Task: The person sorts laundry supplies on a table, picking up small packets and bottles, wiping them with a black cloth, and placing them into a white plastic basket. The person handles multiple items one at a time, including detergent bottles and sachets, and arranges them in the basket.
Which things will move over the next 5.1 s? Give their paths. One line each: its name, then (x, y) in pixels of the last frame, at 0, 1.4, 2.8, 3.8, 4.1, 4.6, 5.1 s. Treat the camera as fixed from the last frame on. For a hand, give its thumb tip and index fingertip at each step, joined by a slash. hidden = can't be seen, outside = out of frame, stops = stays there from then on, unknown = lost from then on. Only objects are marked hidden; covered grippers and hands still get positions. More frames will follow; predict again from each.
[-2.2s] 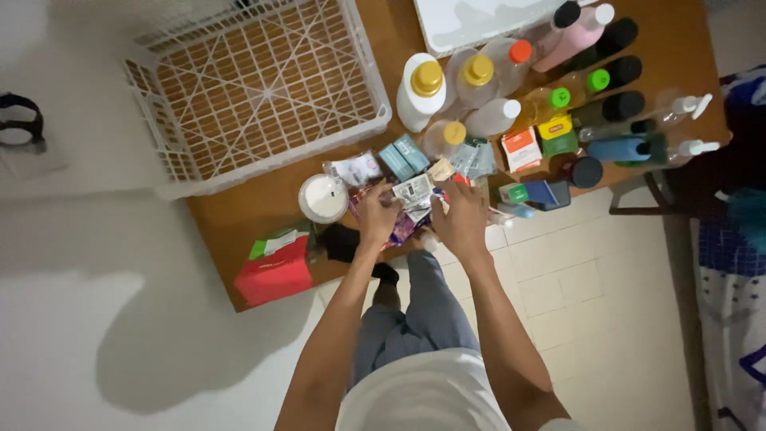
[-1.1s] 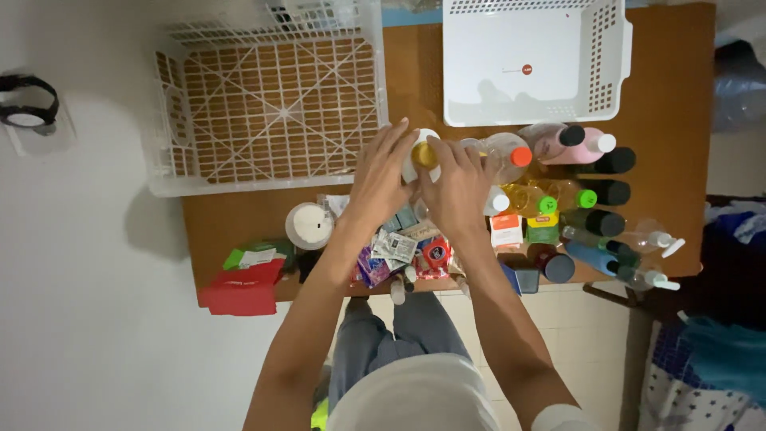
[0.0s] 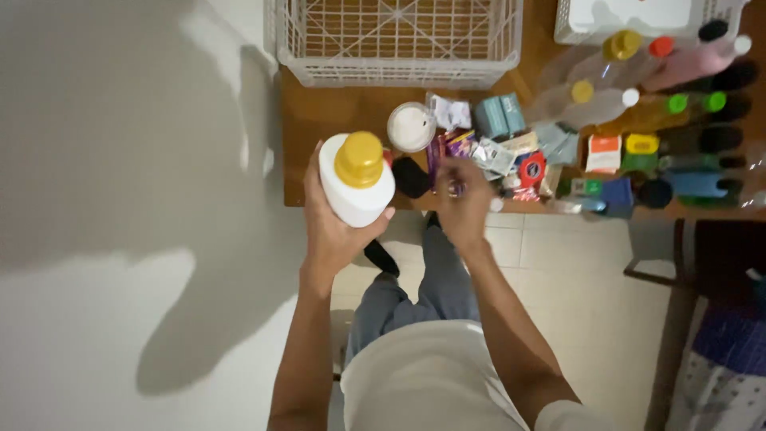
white bottle with yellow cap: (357, 186) (373, 181) (427, 247) (408, 225) (339, 183) (364, 217) (413, 231)
black cloth: (410, 177) (401, 224) (441, 172) (436, 218) (398, 236) (416, 214) (445, 181)
left hand: (393, 211)/(323, 142) (379, 229)/(378, 181) (435, 266)/(430, 203) (414, 255)/(400, 188) (344, 212)/(339, 171) (424, 247)/(313, 220) (420, 262)/(391, 196)
right hand: (443, 172)/(443, 163) (394, 252)/(419, 203) (456, 164)/(430, 143) (448, 234)/(465, 165) (409, 275)/(416, 221) (427, 224)/(400, 213) (456, 208)/(449, 160)

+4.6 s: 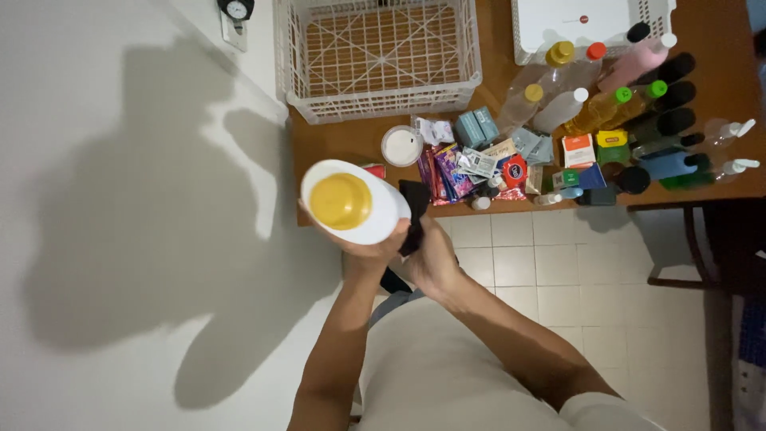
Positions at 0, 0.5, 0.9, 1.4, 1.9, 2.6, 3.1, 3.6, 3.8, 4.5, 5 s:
white bottle with yellow cap: (359, 206) (405, 214) (423, 249) (385, 202) (415, 221) (429, 244) (428, 229) (403, 226) (386, 209) (384, 204) (376, 234)
black cloth: (413, 213) (428, 168) (432, 158) (416, 209) (432, 138) (436, 157) (438, 159) (429, 168) (409, 167) (411, 203) (380, 215)
left hand: (414, 224)/(312, 204) (408, 229)/(380, 184) (389, 234)/(429, 226) (388, 206)/(370, 179) (413, 210)/(395, 178) (427, 255)/(408, 192) (441, 257)/(414, 179) (403, 240)/(394, 195) (405, 227)/(397, 188) (394, 224)/(361, 191) (360, 216)/(367, 206)
right hand: (420, 212)/(394, 206) (431, 175)/(421, 137) (411, 169)/(413, 159) (418, 209)/(425, 163) (416, 150)/(418, 122) (428, 173)/(451, 103) (444, 158)/(418, 143) (441, 171)/(448, 127) (429, 178)/(422, 138) (430, 212)/(432, 166) (392, 222)/(396, 175)

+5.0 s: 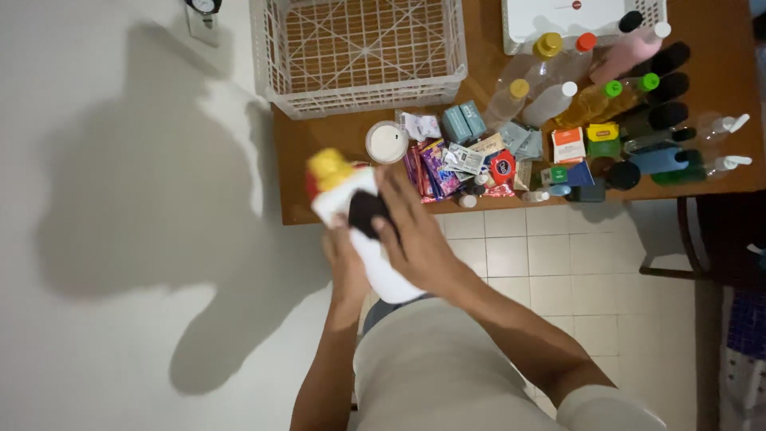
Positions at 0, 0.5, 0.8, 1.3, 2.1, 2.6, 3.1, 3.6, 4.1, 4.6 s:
white bottle with yellow cap: (365, 233) (371, 266) (301, 240) (318, 230) (366, 94) outside (322, 6) outside (289, 4) (289, 4)
black cloth: (369, 214) (358, 188) (358, 231) (399, 200) (406, 154) stops
left hand: (348, 216)/(356, 204) (344, 242)/(362, 231) (283, 241)/(282, 222) (307, 244)/(274, 230) (330, 84)/(323, 50) outside outside outside outside (374, 26)/(363, 4)
right hand: (378, 224)/(382, 176) (355, 196)/(353, 168) (362, 239)/(358, 212) (406, 206)/(413, 184) (342, 122)/(352, 62) outside outside outside (298, 1)/outside (389, 26)/outside

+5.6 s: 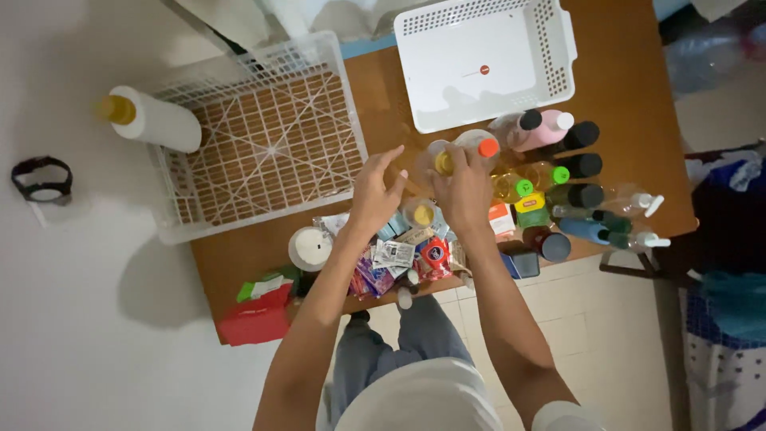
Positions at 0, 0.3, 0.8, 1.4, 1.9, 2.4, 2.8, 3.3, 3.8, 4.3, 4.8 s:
black cloth: (306, 283) (306, 283) (306, 283) (306, 283) (314, 294) (299, 378) outside outside outside (244, 430) outside
large clear bottle with yellow cap: (437, 164) (423, 163) (375, 222) (228, 350) (218, 355) (249, 340) (227, 358) (213, 339) (272, 377) stops
left hand: (404, 174)/(400, 148) (396, 175)/(393, 147) (374, 280)/(310, 194) (224, 423)/(185, 388) (213, 420)/(178, 386) (230, 409)/(196, 366) outside/(190, 392) outside/(186, 381) outside/(213, 409) outside/(213, 426) outside/(228, 413)
right hand: (431, 176)/(447, 147) (431, 177)/(436, 145) (381, 291)/(358, 264) (316, 332)/(316, 317) (313, 304)/(312, 297) (303, 390)/(312, 374) outside/(246, 418) outside outside/(225, 386) outside/(237, 407) outside

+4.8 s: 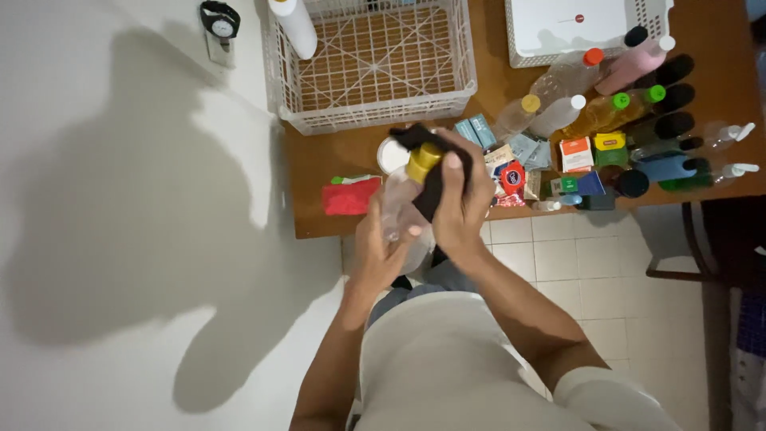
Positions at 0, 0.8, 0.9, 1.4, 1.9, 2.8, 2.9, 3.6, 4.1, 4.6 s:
black cloth: (438, 170) (438, 197) (430, 223) (435, 174) (428, 177) (431, 152) (403, 220) (454, 157) (407, 190) (427, 189)
large clear bottle with yellow cap: (406, 206) (381, 198) (389, 205) (413, 221) (415, 233) (412, 208) (377, 186) (429, 216) (414, 236) (404, 199)
left hand: (421, 225)/(394, 183) (385, 207)/(357, 175) (405, 224)/(349, 196) (398, 228)/(385, 204) (410, 227)/(390, 180) (407, 215)/(393, 175) (383, 201)/(372, 174) (420, 230)/(394, 182) (395, 218)/(392, 186) (432, 226)/(388, 173)
right hand: (439, 161)/(433, 141) (447, 195)/(431, 181) (445, 195)/(413, 193) (433, 190)/(436, 157) (415, 171)/(417, 159) (444, 149)/(430, 173) (417, 200)/(416, 157) (454, 192)/(448, 173) (424, 218)/(396, 200) (454, 172)/(431, 160)

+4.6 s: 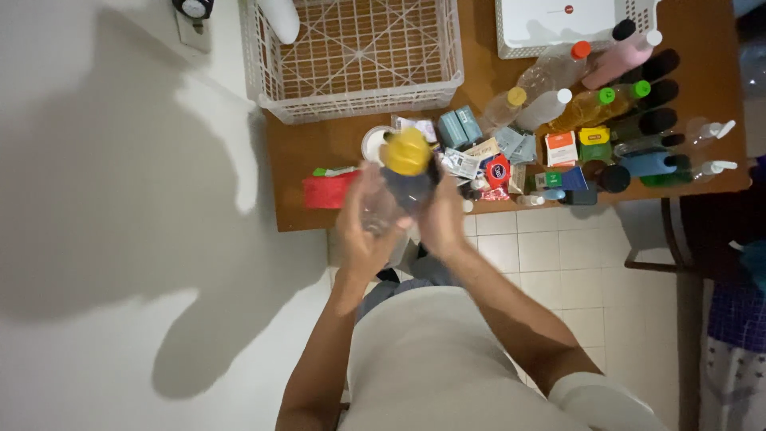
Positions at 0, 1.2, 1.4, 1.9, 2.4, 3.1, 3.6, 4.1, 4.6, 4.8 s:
black cloth: (413, 187) (416, 215) (397, 189) (388, 163) (379, 217) (399, 190) (411, 188) stops
large clear bottle with yellow cap: (389, 198) (332, 193) (364, 192) (401, 243) (326, 223) (310, 231) (340, 146) (382, 4) outside outside
left hand: (417, 225)/(373, 171) (367, 204)/(283, 177) (383, 212)/(335, 179) (380, 224)/(410, 206) (332, 236)/(300, 205) (337, 245)/(274, 228) (349, 169)/(316, 121) (347, 21)/(320, 1) outside outside
right hand: (440, 170)/(418, 157) (426, 201)/(418, 182) (402, 217)/(407, 167) (388, 179)/(375, 162) (389, 211)/(375, 203) (394, 199)/(410, 182) (370, 181)/(384, 119) (372, 45)/(386, 2) (344, 5)/outside (340, 10)/outside

